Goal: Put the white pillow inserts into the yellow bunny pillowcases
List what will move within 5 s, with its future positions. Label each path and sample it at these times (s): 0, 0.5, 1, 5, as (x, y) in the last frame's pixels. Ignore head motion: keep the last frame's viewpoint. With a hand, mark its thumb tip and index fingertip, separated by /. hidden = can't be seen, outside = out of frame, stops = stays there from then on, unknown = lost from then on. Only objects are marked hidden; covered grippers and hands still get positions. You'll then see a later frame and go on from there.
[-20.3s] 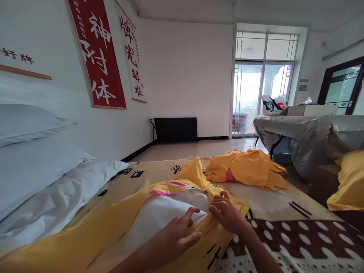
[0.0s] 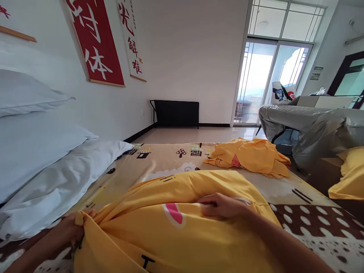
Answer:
yellow bunny pillowcase: (176, 221) (190, 208) (187, 194) (179, 191)
white pillow insert: hidden (189, 196) (172, 196) (172, 210)
right hand: (206, 210)/(197, 207) (217, 192)/(217, 195) (221, 197)/(222, 196) (246, 180)/(236, 169)

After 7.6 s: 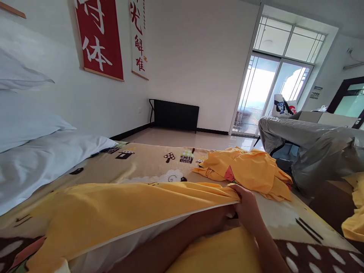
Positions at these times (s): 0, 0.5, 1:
right hand: (238, 205)/(225, 191) (237, 204)/(223, 188) (239, 210)/(225, 201)

